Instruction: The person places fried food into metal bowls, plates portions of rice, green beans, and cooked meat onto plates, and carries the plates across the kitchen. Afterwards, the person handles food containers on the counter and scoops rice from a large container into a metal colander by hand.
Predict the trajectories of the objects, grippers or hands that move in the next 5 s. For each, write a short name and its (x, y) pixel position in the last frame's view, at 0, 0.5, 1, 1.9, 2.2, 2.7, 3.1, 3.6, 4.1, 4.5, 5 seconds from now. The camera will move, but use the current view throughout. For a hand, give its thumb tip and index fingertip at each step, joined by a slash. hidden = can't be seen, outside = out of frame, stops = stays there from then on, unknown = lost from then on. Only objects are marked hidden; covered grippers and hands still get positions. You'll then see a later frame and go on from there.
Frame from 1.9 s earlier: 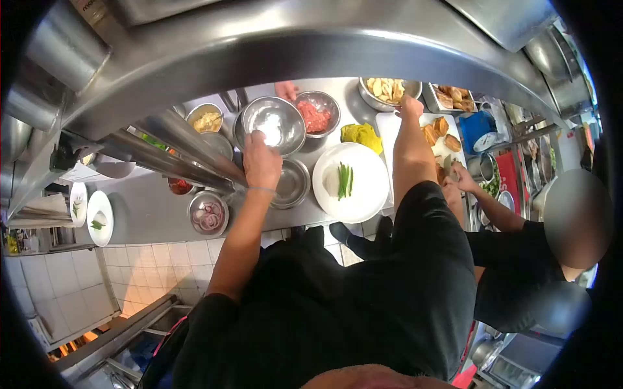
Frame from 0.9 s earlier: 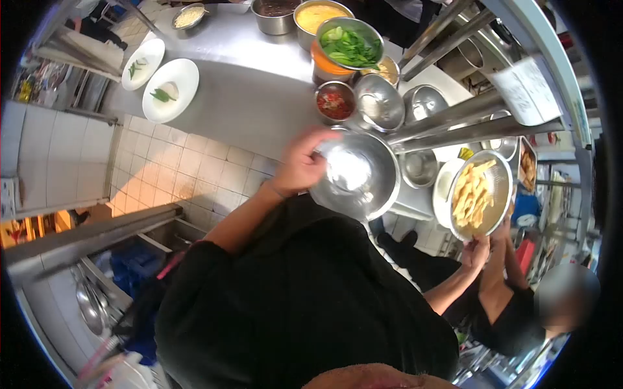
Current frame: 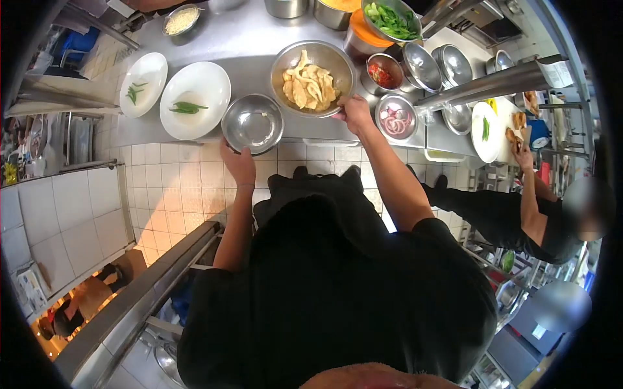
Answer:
left hand: (244, 146)/(225, 136) (301, 93)/(288, 84) (298, 77)/(290, 70) (297, 78)/(294, 76) (288, 66)/(281, 63) (247, 103)/(239, 99) (236, 110)/(233, 107) (243, 100)/(241, 94) (262, 83)/(261, 77) (298, 69)/(300, 70) (313, 69)/(308, 68)
right hand: (339, 99)/(340, 96) (335, 86)/(345, 81) (340, 82)/(342, 77) (332, 71)/(336, 69) (309, 97)/(327, 87) (307, 87)/(321, 87) (307, 90)/(318, 87) (291, 99)/(296, 107) (328, 84)/(325, 72) (334, 71)/(332, 66) (346, 76)/(346, 72)

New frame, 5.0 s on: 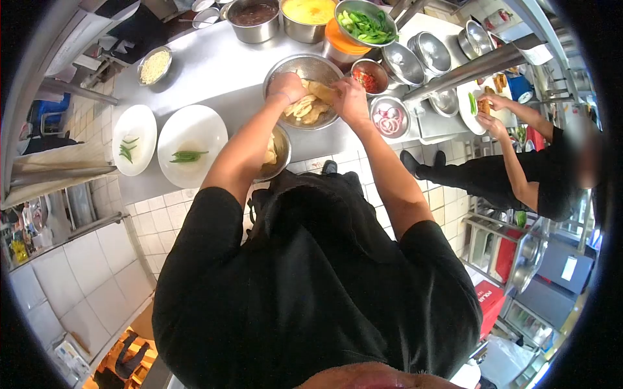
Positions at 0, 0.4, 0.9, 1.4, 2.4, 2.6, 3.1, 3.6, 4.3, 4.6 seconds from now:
perforated steel colander: (305, 91) (305, 91) (305, 91) (307, 91) (457, 164) (457, 170) (448, 149) (422, 130) (353, 79) (357, 53)
small steel mixing bowl: (430, 53) (430, 53) (430, 53) (430, 53) (433, 50) (434, 52) (446, 37) (330, 94) (317, 103) (309, 97)
heap of golden fried pieces: (309, 102) (300, 95) (297, 94) (301, 92) (456, 157) (457, 163) (446, 142) (409, 122) (357, 81) (307, 98)
left hand: (301, 91)/(297, 91) (290, 77)/(287, 76) (240, 145)/(235, 146) (242, 159)/(244, 166) (429, 53)/(420, 47) (423, 44)/(417, 42) (432, 30)/(422, 25) (298, 100)/(296, 102) (297, 108)/(296, 105) (286, 106)/(287, 100)
right hand: (337, 92)/(335, 88) (327, 106)/(327, 104) (320, 111)/(326, 107) (326, 118)/(321, 128) (458, 196)/(454, 190) (457, 200)/(452, 194) (455, 187)/(453, 178) (437, 178)/(433, 167) (390, 119)/(403, 96) (392, 100)/(408, 75)

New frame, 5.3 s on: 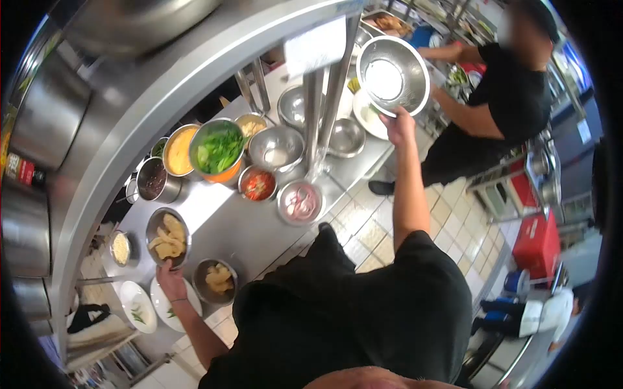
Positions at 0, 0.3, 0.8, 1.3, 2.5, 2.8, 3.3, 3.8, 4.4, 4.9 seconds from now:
small steel mixing bowl: (215, 281) (215, 281) (215, 281) (215, 281) (215, 281) (215, 281) (210, 279) (207, 283) (217, 266) (198, 223)
perforated steel colander: (393, 77) (369, 43) (335, 47) stops
small steel mixing bowl: (167, 238) (177, 247) (150, 250) (148, 247) (137, 264) stops
white plate with rice, green beans and meat: (370, 117) (370, 117) (370, 117) (370, 117) (370, 117) (370, 117) (370, 117) (370, 117) (370, 117) (267, 228)
heap of golden fried pieces: (168, 238) (177, 248) (152, 249) (149, 246) (135, 261) stops
handful of golden fried pieces: hidden hidden hidden hidden (227, 265) (220, 266) (218, 268) (213, 271) (223, 258) (199, 219)
left hand: (168, 261)/(163, 255) (179, 268)/(176, 259) (154, 267)/(153, 266) (156, 262)/(155, 259) (212, 289)/(205, 272) (201, 287)/(195, 271) (207, 303)/(210, 300) (199, 313)/(200, 312) (199, 303)/(201, 300) (186, 261)/(186, 256)
right hand: (394, 107)/(391, 103) (359, 62)/(362, 62) (386, 91)/(380, 94) (329, 217)/(324, 214) (314, 274)/(309, 257) (293, 267)/(287, 258) (286, 248)/(272, 247) (274, 257)/(250, 257) (199, 291)/(188, 285) (282, 275)/(288, 282)

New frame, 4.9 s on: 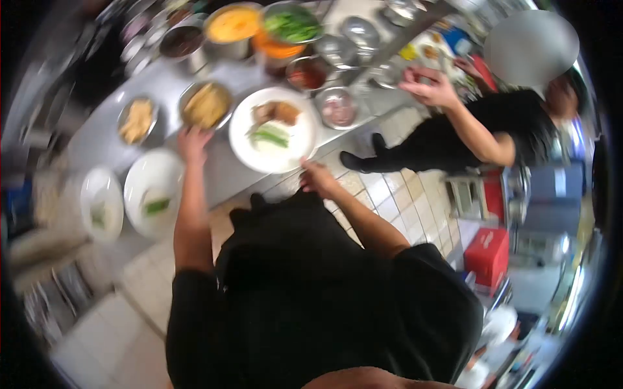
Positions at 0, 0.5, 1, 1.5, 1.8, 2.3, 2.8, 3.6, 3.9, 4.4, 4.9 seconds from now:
small steel mixing bowl: (205, 106) (143, 119) stops
white plate with rice, green beans and meat: (274, 130) (283, 137) (286, 142) (296, 145) (317, 154) (321, 157) (300, 137) (261, 129) (258, 126) (259, 121) (242, 114)
white plate with rice and green beans: (156, 193) (156, 193) (152, 180) (200, 138) (246, 97) (287, 65) hidden hidden (280, 59) stops
handful of golden fried pieces: (205, 105) (143, 119) stops
slice of roast pork: (262, 113) (262, 113) (268, 103) (259, 113) (282, 122) (297, 120) (275, 106) (221, 104) (226, 98) (221, 94) (214, 90)
left hand: (199, 123)/(199, 120) (174, 233)/(191, 234) (153, 213)/(153, 208) (182, 168)/(181, 160) (225, 108)/(229, 103) (273, 71)/(275, 71) (268, 103)/(269, 94) (246, 117)/(252, 108) (253, 106)/(255, 98) (251, 102)/(256, 90) (220, 120)/(227, 111)
right hand: (305, 158)/(302, 172) (308, 154)/(301, 159) (316, 160)/(312, 163) (312, 166)/(312, 166) (320, 174)/(321, 173) (319, 176)/(324, 175) (307, 159)/(307, 160) (276, 145)/(278, 147) (273, 142)/(275, 143) (273, 137)/(276, 138) (272, 122)/(270, 129)

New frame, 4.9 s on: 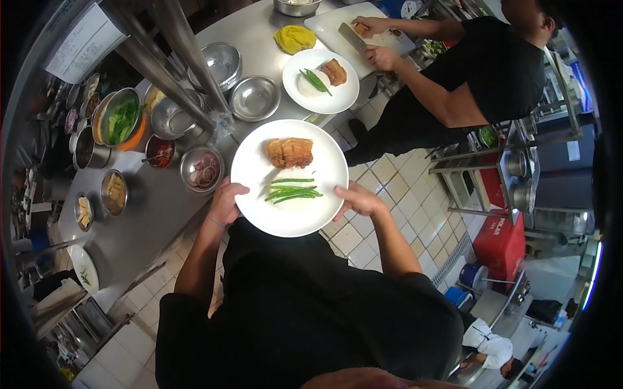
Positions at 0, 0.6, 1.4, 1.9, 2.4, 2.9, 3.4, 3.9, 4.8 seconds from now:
white plate with rice, green beans and meat: (289, 178) (234, 202) (127, 304) (116, 357) (123, 388) (85, 358) (54, 325) (35, 306) hidden
white plate with rice and green beans: (320, 81) (314, 90) (211, 193) (85, 312) (83, 350) (57, 322) (33, 279) hidden hidden
slice of roast pork: (275, 153) (202, 193) (108, 314) (110, 372) outside (80, 367) (49, 333) hidden hidden
left hand: (245, 189)/(250, 172) (216, 245)/(212, 243) (128, 340)/(124, 330) (129, 383)/(125, 376) outside (91, 376)/(89, 371) (57, 341)/(56, 338) unknown
right hand: (337, 183)/(323, 191) (330, 110)/(328, 107) (265, 203)/(265, 191) (94, 303)/(94, 292) (79, 339)/(79, 336) (57, 319)/(57, 313) (33, 278)/(33, 273) unknown

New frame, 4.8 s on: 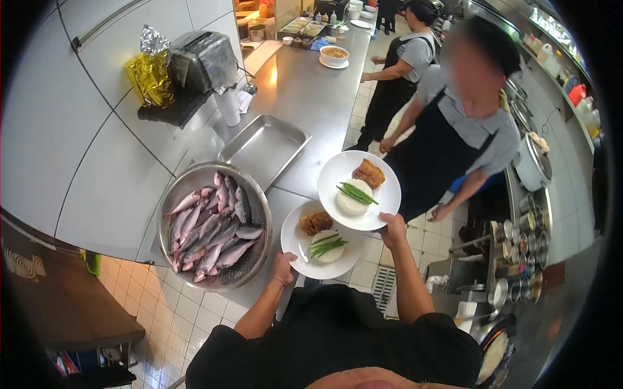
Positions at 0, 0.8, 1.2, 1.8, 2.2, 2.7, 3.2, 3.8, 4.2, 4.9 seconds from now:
white plate with rice, green beans and meat: (322, 239) (329, 175) (334, 153) (317, 122) (311, 126) (311, 126) hidden hidden hidden hidden
white plate with rice and green beans: (359, 190) (335, 128) (320, 111) (317, 92) (317, 92) (317, 92) hidden hidden hidden hidden
slice of roast pork: (307, 226) (315, 161) (319, 141) (303, 117) hidden hidden hidden hidden hidden hidden
left hand: (294, 256)/(295, 250) (316, 184)/(314, 177) (325, 160)/(322, 156) (315, 127)/(315, 129) (324, 169)/(322, 167) (212, 373)/(208, 358) outside unknown
right hand: (381, 214)/(377, 207) (358, 119)/(354, 119) (341, 101)/(338, 103) (346, 105)/(340, 110) (345, 122)/(340, 127) (214, 180)/(213, 174) (97, 324)/(101, 328) unknown

